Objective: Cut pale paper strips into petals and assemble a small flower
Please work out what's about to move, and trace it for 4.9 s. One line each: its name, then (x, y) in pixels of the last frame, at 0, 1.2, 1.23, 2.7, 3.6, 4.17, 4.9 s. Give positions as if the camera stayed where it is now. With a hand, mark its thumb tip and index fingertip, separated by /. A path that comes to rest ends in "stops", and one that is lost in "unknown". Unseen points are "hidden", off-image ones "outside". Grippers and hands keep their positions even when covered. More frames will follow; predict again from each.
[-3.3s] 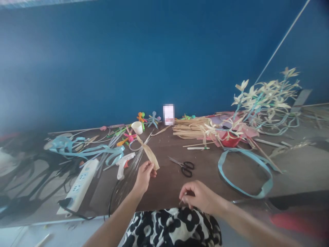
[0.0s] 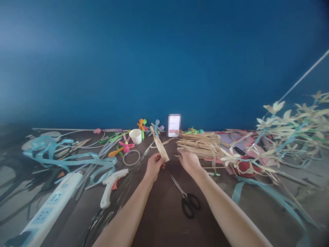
black-handled scissors: (185, 196) (178, 173) stops
right hand: (181, 156)/(180, 156) (175, 177)/(179, 176) (175, 177)/(179, 177) (176, 178)/(182, 180) stops

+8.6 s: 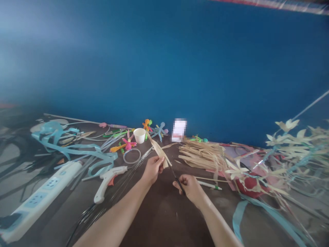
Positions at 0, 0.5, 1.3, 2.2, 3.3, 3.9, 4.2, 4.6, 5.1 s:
wide pale paper strip: (158, 149) (157, 150) (154, 154) (155, 159) (164, 159) (166, 159) stops
left hand: (164, 157)/(163, 164) (164, 158)/(166, 164) (162, 156)/(163, 159) (163, 159)/(165, 159) (164, 159)/(164, 154) (166, 160)/(167, 162) (166, 160)/(167, 163) (166, 160)/(167, 166) (166, 160)/(166, 167)

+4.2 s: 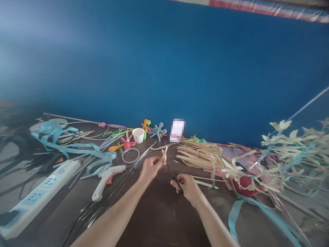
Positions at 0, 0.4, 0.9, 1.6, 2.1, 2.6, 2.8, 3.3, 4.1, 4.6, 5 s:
wide pale paper strip: (164, 158) (164, 159) (165, 159) (165, 164) (148, 148) (154, 157) stops
black-handled scissors: (174, 177) (174, 177) (174, 177) (176, 180) (184, 170) (185, 169) (184, 168) (182, 170) (179, 175) (181, 172) (182, 172)
small pale paper piece: hidden hidden hidden (172, 159) (172, 159) (170, 151) (169, 147) (172, 168) (173, 175) (175, 174) (173, 171)
left hand: (164, 159)/(165, 163) (164, 159)/(165, 165) (164, 160)/(164, 167) (163, 164)/(164, 168) (162, 161)/(166, 158) (173, 156)/(173, 158) (170, 150)/(171, 151) (172, 171)/(171, 172) (173, 173)/(172, 176) (173, 172)/(171, 173) (170, 169)/(169, 168)
right hand: (172, 182)/(178, 187) (172, 182)/(178, 187) (172, 182)/(179, 187) (174, 184)/(179, 188) (181, 170)/(186, 178) (182, 169)/(186, 176) (181, 169)/(184, 175) (176, 175)/(180, 171) (173, 178)/(179, 175) (175, 177)/(180, 174) (179, 177)/(182, 174)

